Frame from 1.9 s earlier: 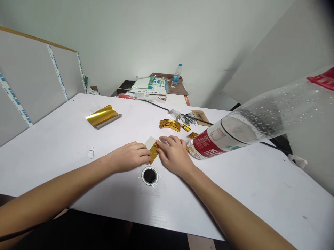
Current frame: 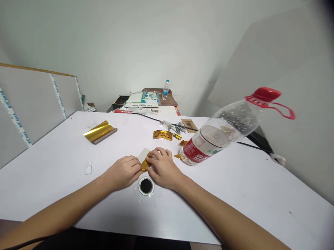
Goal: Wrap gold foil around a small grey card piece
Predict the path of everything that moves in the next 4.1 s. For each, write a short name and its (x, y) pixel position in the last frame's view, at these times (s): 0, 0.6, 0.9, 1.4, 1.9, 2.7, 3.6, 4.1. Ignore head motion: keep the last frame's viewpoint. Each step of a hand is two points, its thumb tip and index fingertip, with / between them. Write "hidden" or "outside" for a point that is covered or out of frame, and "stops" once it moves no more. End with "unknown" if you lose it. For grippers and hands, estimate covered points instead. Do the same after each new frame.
small grey card with gold foil: (145, 158) (144, 156) (144, 156) (144, 157) (145, 156) (144, 157) (144, 157) (141, 166)
left hand: (143, 171)/(142, 172) (140, 165)/(138, 168) (140, 163)/(137, 167) (140, 162)/(135, 166) (139, 162)/(136, 165) (139, 168)/(144, 168) (134, 170)/(138, 170) (138, 165)/(145, 161)
right hand: (147, 167)/(146, 164) (146, 163)/(145, 164) (147, 162)/(144, 163) (148, 164)/(142, 161) (150, 167)/(141, 165) (151, 168)/(141, 165) (157, 173)/(145, 169) (141, 178)/(145, 174)

